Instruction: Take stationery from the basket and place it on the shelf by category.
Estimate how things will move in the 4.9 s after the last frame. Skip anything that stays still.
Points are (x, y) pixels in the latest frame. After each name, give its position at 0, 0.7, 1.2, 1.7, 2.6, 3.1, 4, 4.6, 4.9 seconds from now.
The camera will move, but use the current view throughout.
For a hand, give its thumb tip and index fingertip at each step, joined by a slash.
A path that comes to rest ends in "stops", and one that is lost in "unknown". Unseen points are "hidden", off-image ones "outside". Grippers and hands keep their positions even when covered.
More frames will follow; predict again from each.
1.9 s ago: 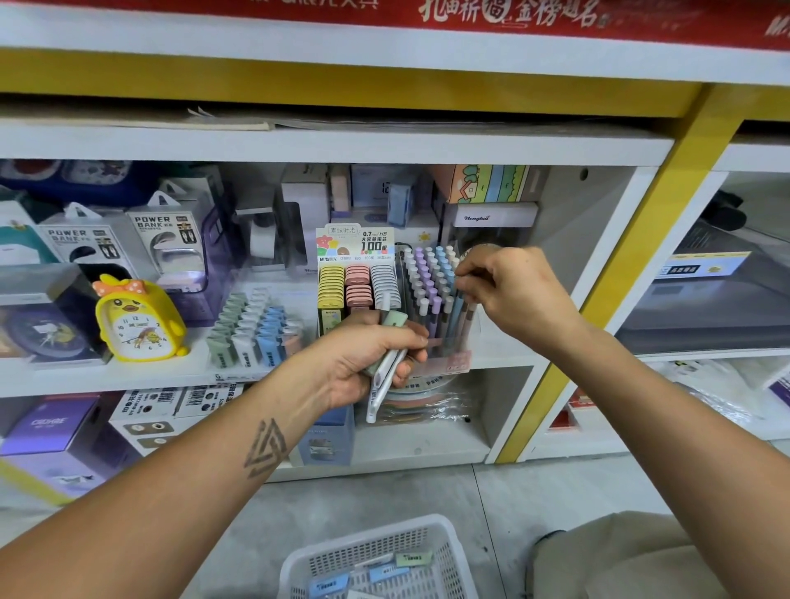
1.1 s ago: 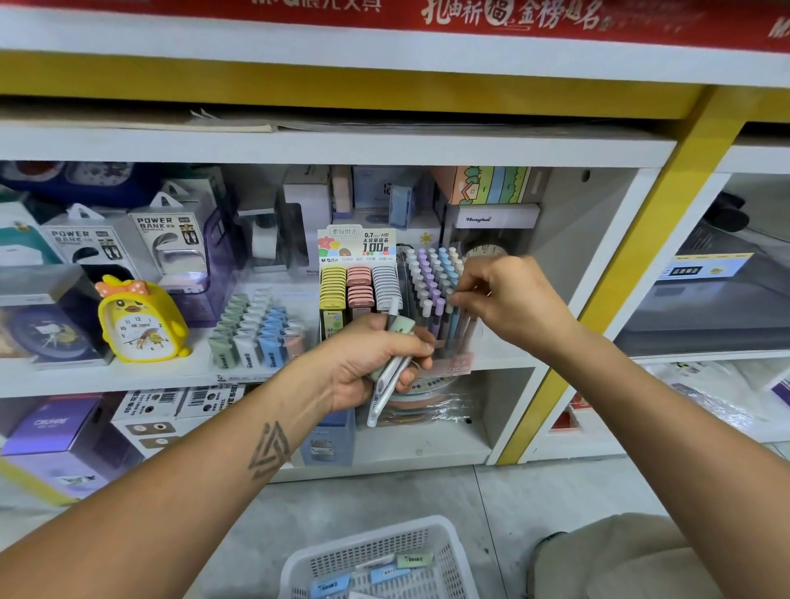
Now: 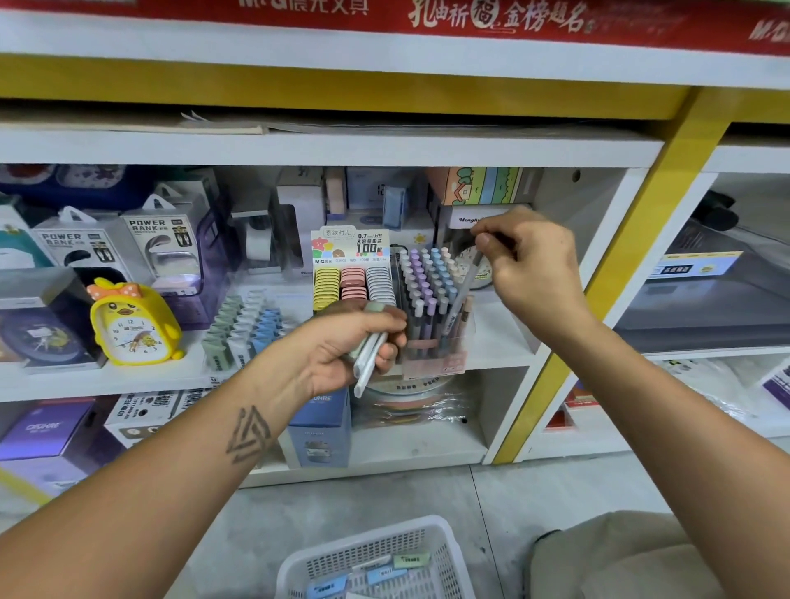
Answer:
gray-capped pen: (464, 289) (451, 321) (447, 328) hidden hidden hidden hidden hidden hidden
white pencil lead case: (368, 364) (379, 359) (379, 354) (309, 318) (243, 275) (241, 264) (255, 271) (251, 286) hidden
white pencil lead case: hidden hidden hidden (293, 322) (172, 332) (173, 313) (176, 303) (183, 307) (190, 286)
green pencil lead case: (370, 316) (365, 327) (360, 324) (264, 301) (187, 311) (144, 317) (154, 313) (162, 316) (161, 315)
left hand: (405, 330)/(407, 323) (406, 323)/(405, 318) (401, 318)/(401, 315) (293, 275)/(291, 269) (185, 291)/(180, 291) (173, 293)/(179, 284) (168, 290)/(175, 279) (177, 292)/(171, 280) (178, 285)/(172, 276)
right hand: (487, 236)/(474, 231) (456, 287)/(446, 287) (446, 296)/(457, 300) (306, 332)/(315, 297) (269, 263)/(259, 258) (254, 253)/(247, 247) (259, 267)/(255, 259) (261, 284)/(251, 280) (245, 273)/(239, 276)

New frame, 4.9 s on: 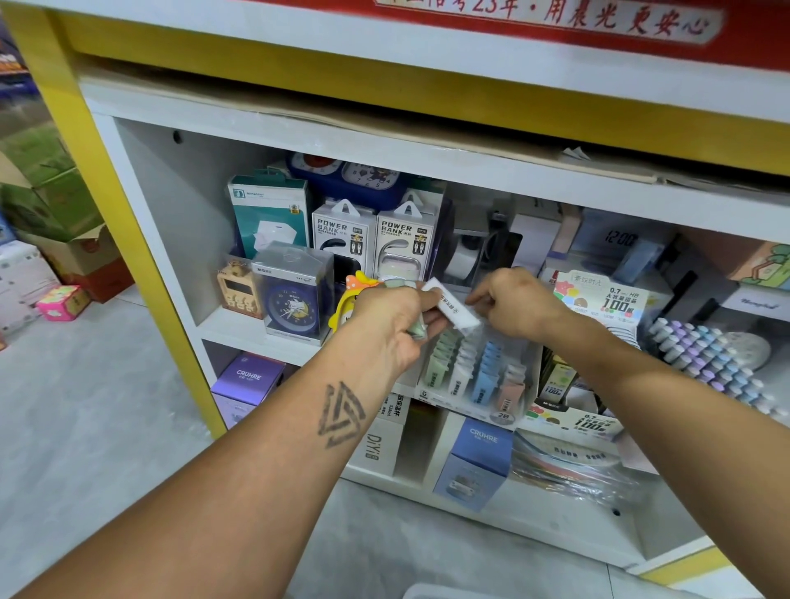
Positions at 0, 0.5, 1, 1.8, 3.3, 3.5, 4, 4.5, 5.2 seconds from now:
white pencil lead case: (452, 306) (459, 292) (494, 293) (479, 310) hidden hidden hidden hidden hidden
green pencil lead case: (418, 326) (412, 307) (424, 296) hidden (537, 320) (519, 325) (483, 292) (476, 302) (449, 302)
white pencil lead case: hidden hidden hidden hidden (462, 338) (475, 316) (450, 291) (416, 294) hidden
left hand: (440, 302)/(439, 292) (443, 304)/(443, 294) (446, 318)/(445, 305) (439, 342)/(428, 334) (510, 317)/(502, 329) (515, 325)/(495, 321) (485, 298)/(466, 296) (446, 311)/(440, 300) (444, 352)/(423, 348)
right hand: (475, 298)/(465, 298) (480, 300)/(471, 296) (508, 281)/(507, 272) (497, 310)/(484, 318) (531, 295)/(528, 287) (508, 303)/(502, 287) (491, 319)/(487, 308) (492, 316)/(487, 288) (455, 298)/(452, 291)

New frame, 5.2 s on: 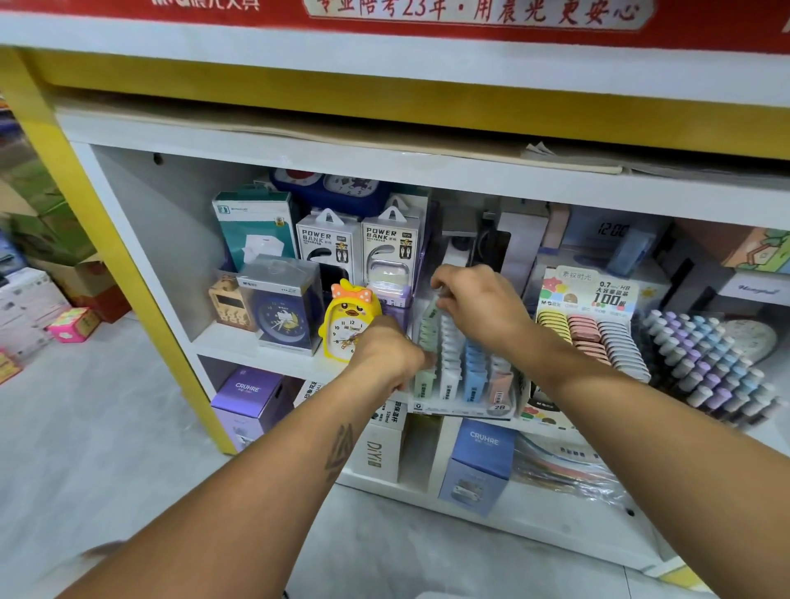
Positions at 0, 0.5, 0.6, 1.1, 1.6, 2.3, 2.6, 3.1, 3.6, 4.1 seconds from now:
green pencil lead case: (433, 305) (425, 320) (427, 319) hidden hidden hidden hidden hidden hidden hidden
white pencil lead case: hidden hidden hidden (464, 303) (495, 301) (506, 346) (506, 344) (505, 358) hidden hidden
left hand: (433, 356)/(411, 354) (414, 344)/(404, 344) (409, 315)/(417, 314) (450, 281)/(464, 278) (447, 306)/(442, 301) (465, 350)/(443, 316) (466, 349)/(443, 315) (460, 346)/(443, 320) outside/(495, 585) outside
right hand: (442, 301)/(439, 294) (438, 314)/(421, 311) (440, 303)/(422, 297) (479, 318)/(473, 304) (515, 290)/(510, 292) (512, 339)/(504, 337) (509, 343)/(503, 337) (536, 329)/(507, 326) outside outside

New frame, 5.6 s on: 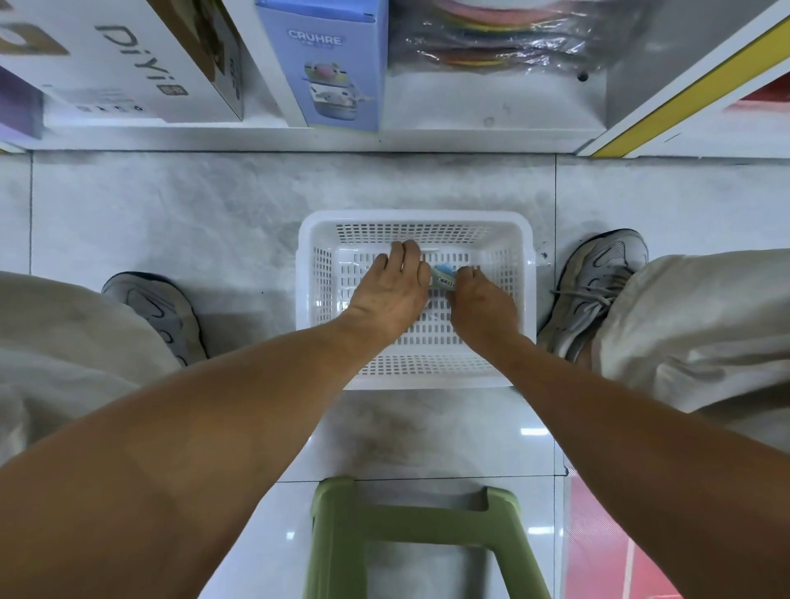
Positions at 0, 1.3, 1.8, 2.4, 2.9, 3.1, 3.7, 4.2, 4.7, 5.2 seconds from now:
green pencil lead case: (442, 279) outside hidden hidden hidden hidden hidden hidden hidden hidden
right hand: (459, 291)/(461, 281) outside unknown

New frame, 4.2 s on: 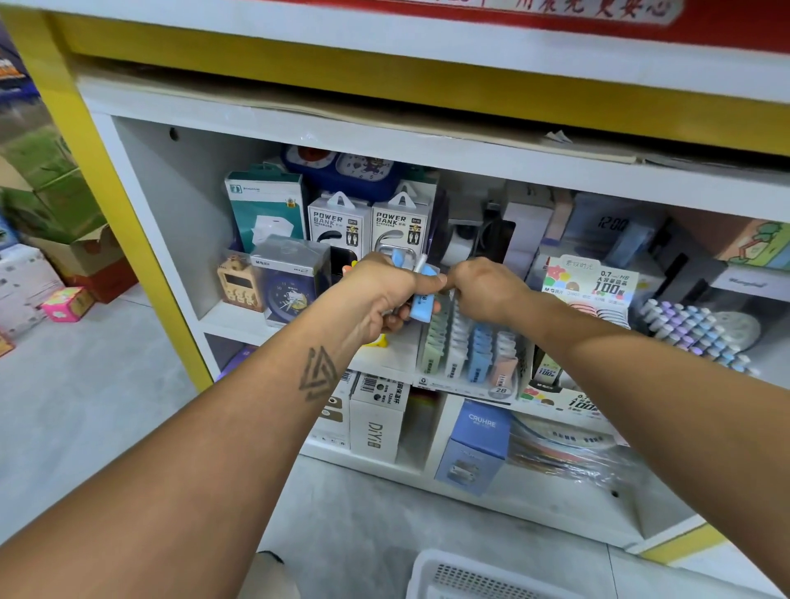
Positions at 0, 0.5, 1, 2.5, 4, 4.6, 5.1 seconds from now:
blue pencil lead case: (425, 296) (481, 323) (511, 305) (491, 324) hidden hidden hidden
blue pencil lead case: (397, 258) (450, 274) hidden hidden (442, 289) (443, 289) (451, 290)
white pencil lead case: (420, 263) (471, 282) (452, 304) (507, 288) (508, 327) (506, 331) hidden
white pencil lead case: hidden hidden (444, 312) (447, 316) (466, 316) (468, 316) (477, 315)
left hand: (444, 282)/(426, 284) (502, 320)/(471, 309) (463, 302)/(467, 295) (473, 294)/(482, 300) (463, 311)/(476, 302) (466, 312)/(475, 301) (479, 313)/(490, 303)
right hand: (467, 292)/(439, 282) (492, 292)/(489, 294) (523, 291)/(520, 288) (524, 280)/(512, 275) (512, 313)/(506, 312) (509, 315)/(507, 315) (496, 309)/(484, 283)

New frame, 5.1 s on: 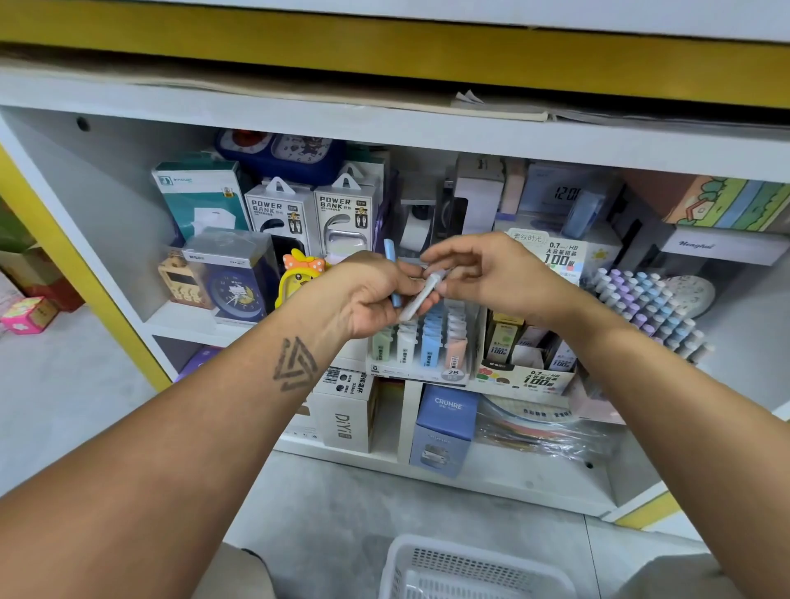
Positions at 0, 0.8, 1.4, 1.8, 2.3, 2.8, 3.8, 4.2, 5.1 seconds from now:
blue pencil lead case: (393, 272) (407, 281) (409, 282) (417, 276) (439, 286) (436, 300) hidden hidden hidden
white pencil lead case: (421, 296) (458, 302) (456, 310) hidden hidden hidden hidden hidden hidden
left hand: (421, 294)/(435, 283) (398, 291)/(418, 282) (401, 293)/(416, 276) (406, 283)/(433, 280) (422, 320)/(434, 293) (423, 319)/(435, 292) (449, 308)/(440, 278) (456, 304)/(444, 275) (584, 322)/(562, 278)
right hand: (439, 289)/(426, 262) (462, 286)/(455, 284) (462, 296)/(454, 296) (437, 270)/(426, 255) (452, 271)/(445, 269) (450, 288)/(438, 286) (516, 278)/(523, 251) (497, 316)/(513, 271) (591, 318)/(612, 275)

